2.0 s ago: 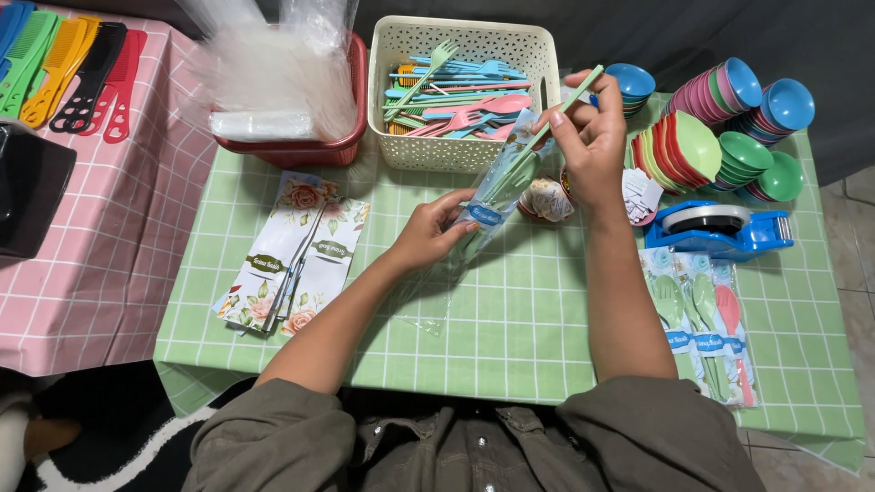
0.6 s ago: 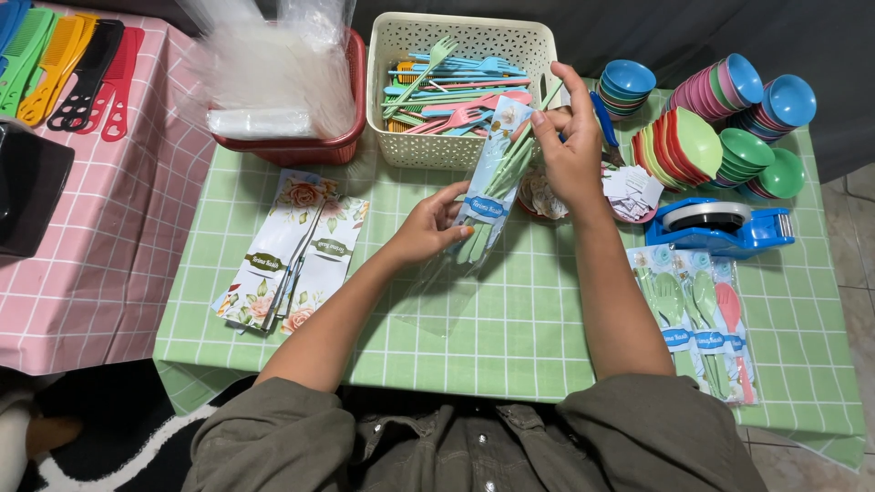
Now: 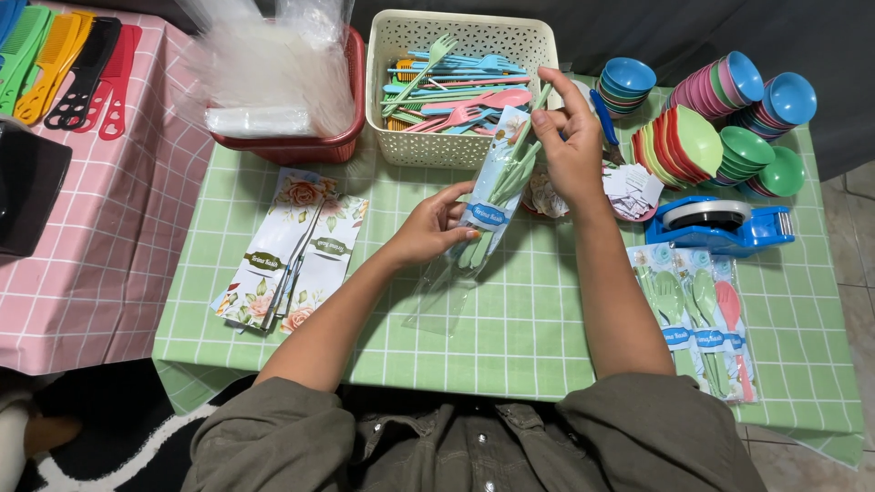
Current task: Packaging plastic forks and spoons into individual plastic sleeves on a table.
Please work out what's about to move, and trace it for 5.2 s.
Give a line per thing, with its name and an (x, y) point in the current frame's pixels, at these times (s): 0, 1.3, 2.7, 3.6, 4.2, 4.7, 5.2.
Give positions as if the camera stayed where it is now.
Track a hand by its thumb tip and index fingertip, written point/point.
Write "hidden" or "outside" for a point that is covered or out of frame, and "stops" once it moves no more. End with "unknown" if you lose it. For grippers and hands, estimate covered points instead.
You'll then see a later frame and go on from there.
clear sleeve of green cutlery with blue card: (495, 191) (487, 182) (466, 222) (487, 189) stops
left hand: (475, 234)/(483, 187) (471, 224)/(473, 170) (459, 201)/(462, 163) (468, 215)/(475, 181) (466, 211)/(472, 176) stops
right hand: (535, 109)/(542, 69) (523, 121)/(526, 94) (481, 158)/(486, 138) (527, 110)/(523, 111) (516, 123)/(515, 117) (507, 133)/(507, 104) (508, 127)/(504, 119)

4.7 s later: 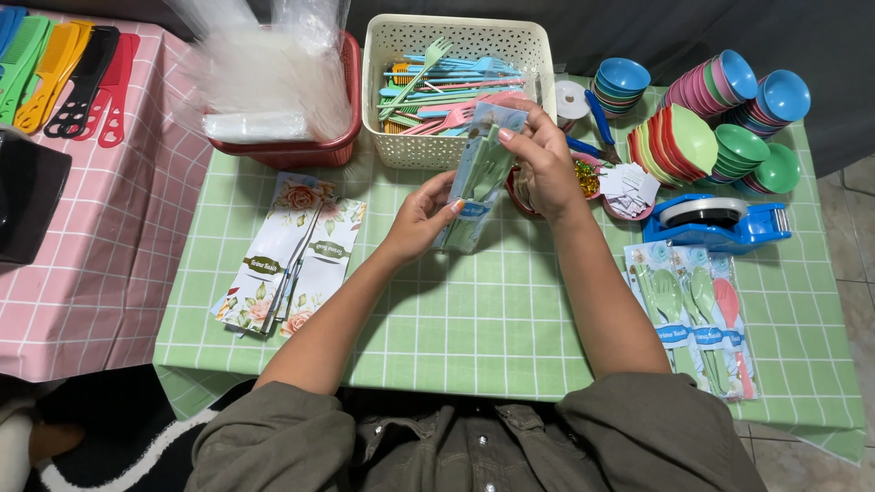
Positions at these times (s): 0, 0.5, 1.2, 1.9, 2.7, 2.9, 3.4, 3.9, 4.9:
clear sleeve of green cutlery with blue card: (480, 178) (482, 183) (483, 184) (481, 181) (474, 173) (474, 176) (483, 181) (471, 174) (489, 158)
left hand: (462, 204)/(466, 172) (463, 207)/(470, 172) (468, 207)/(474, 173) (465, 205)/(470, 173) (463, 198)/(469, 168) (464, 196)/(469, 167) (465, 204)/(472, 174) (463, 197)/(465, 165) (479, 222)/(482, 197)
right hand: (502, 133)/(502, 104) (503, 127)/(499, 120) (494, 136)/(500, 126) (492, 138)/(496, 107) (497, 134)/(484, 119) (490, 143)/(482, 125) (529, 94)/(501, 130) (483, 142)/(472, 136) (510, 120)/(503, 100)

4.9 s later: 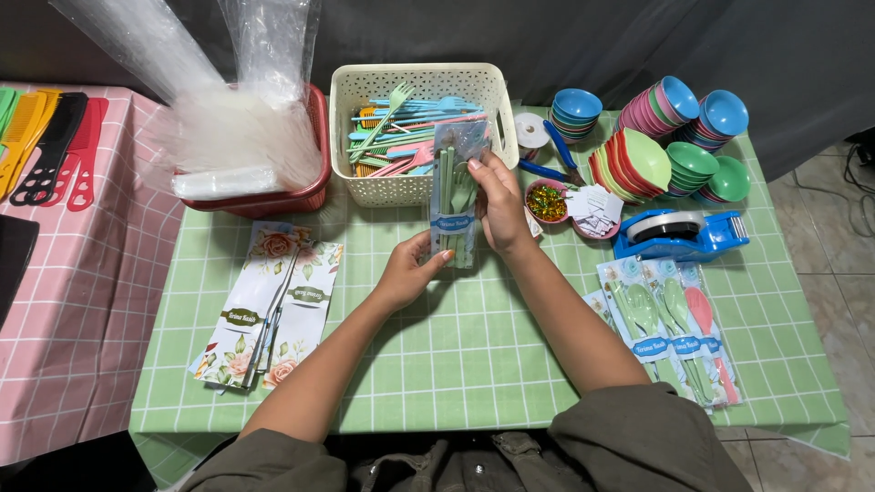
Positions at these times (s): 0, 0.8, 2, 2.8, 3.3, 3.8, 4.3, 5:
clear sleeve of green cutlery with blue card: (455, 194) (455, 196) (463, 203) (469, 204) (485, 204) (491, 200) (492, 194) (487, 205)
left hand: (452, 256)/(454, 231) (451, 253)/(454, 236) (447, 255)/(454, 242) (455, 252)/(466, 247) (459, 265)/(465, 243) (468, 188)/(451, 154) (480, 156)/(483, 149) (462, 147)/(452, 130)
right hand: (470, 159)/(462, 140) (460, 174)/(458, 150) (466, 177)/(465, 165) (500, 137)/(483, 134) (533, 125)/(516, 145) (529, 129)/(511, 136) (530, 136)/(526, 124) (528, 144)/(530, 109)

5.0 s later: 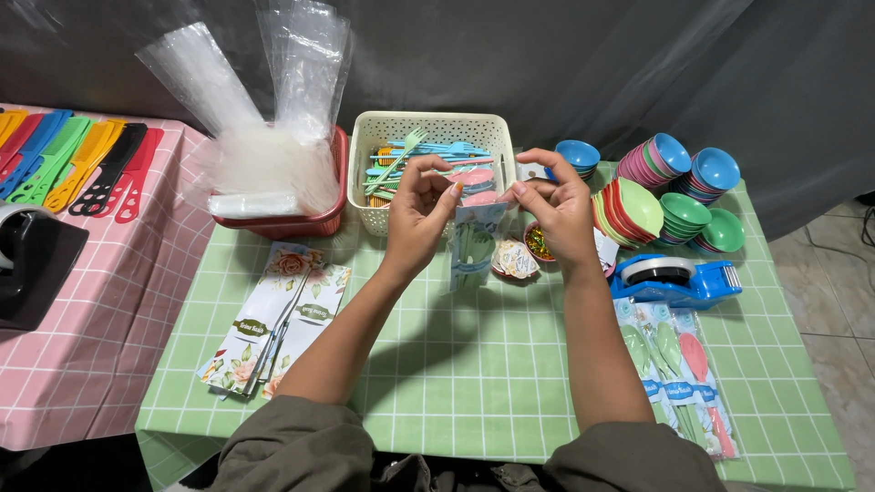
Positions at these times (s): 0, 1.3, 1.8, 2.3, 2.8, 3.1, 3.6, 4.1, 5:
clear sleeve of green cutlery with blue card: (477, 238) (485, 239) (476, 249) (422, 271) (451, 303) (455, 312) (456, 314) (455, 306) (448, 308)
left hand: (457, 186)/(450, 171) (464, 206)/(474, 189) (446, 185)/(438, 166) (389, 218)/(392, 207) (430, 261)/(395, 214) (435, 271)/(426, 225) (437, 273)/(450, 245) (431, 270)/(432, 237) (432, 272)/(447, 266)
right hand: (515, 186)/(518, 157) (500, 213)/(502, 198) (488, 204)/(495, 207) (408, 265)/(404, 238) (520, 174)/(520, 174) (528, 167)/(533, 170) (493, 167)/(491, 167) (453, 290)/(449, 263) (461, 305)/(455, 278)

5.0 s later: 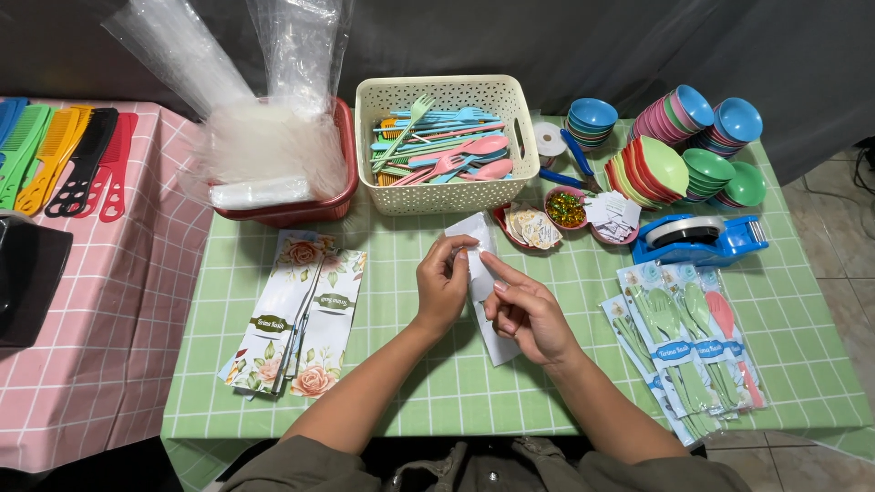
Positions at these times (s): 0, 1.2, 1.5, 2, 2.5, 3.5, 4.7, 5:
clear sleeve of green cutlery with blue card: (481, 288) (509, 281) (501, 291) (500, 288) (501, 290) (574, 290) (718, 337) (718, 337)
left hand: (461, 252)/(476, 244) (434, 242)/(434, 202) (461, 230)/(466, 211) (464, 235)/(467, 219) (457, 235)/(466, 227) (478, 240)/(483, 230) (470, 262)/(463, 243) (473, 248)/(479, 235)
right hand: (496, 284)/(484, 256) (519, 282)/(502, 243) (513, 285)/(484, 253) outside outside (596, 339)/(583, 281) (502, 282)/(500, 270) (503, 280)/(504, 273)

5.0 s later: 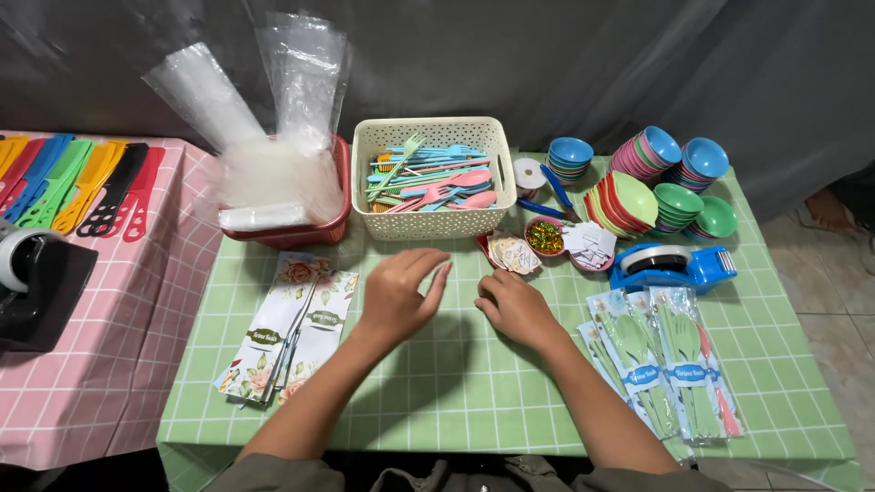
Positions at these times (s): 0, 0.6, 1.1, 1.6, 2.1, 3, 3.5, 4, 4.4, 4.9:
empty clear plastic sleeve: hidden (314, 85) (245, 44) (470, 284) (481, 343) (480, 363) (467, 355) (486, 356) (492, 347) (491, 360)
left hand: (446, 271)/(451, 259) (357, 111)/(281, 50) (277, 72)/(195, 11) (463, 246)/(494, 220) (488, 301)/(509, 286) (474, 273)/(479, 283) (444, 259)/(452, 267) (458, 263)/(458, 268) (463, 266)/(459, 255) (354, 240)/(354, 234)
right hand: (481, 303)/(482, 297) (478, 301)/(486, 298) (479, 300)/(485, 297) (484, 299)/(489, 298) (526, 251)/(504, 243) (483, 276)/(482, 270) (506, 274)/(504, 256) (486, 283)/(513, 229) (495, 272)/(524, 223) (489, 283)/(487, 246)

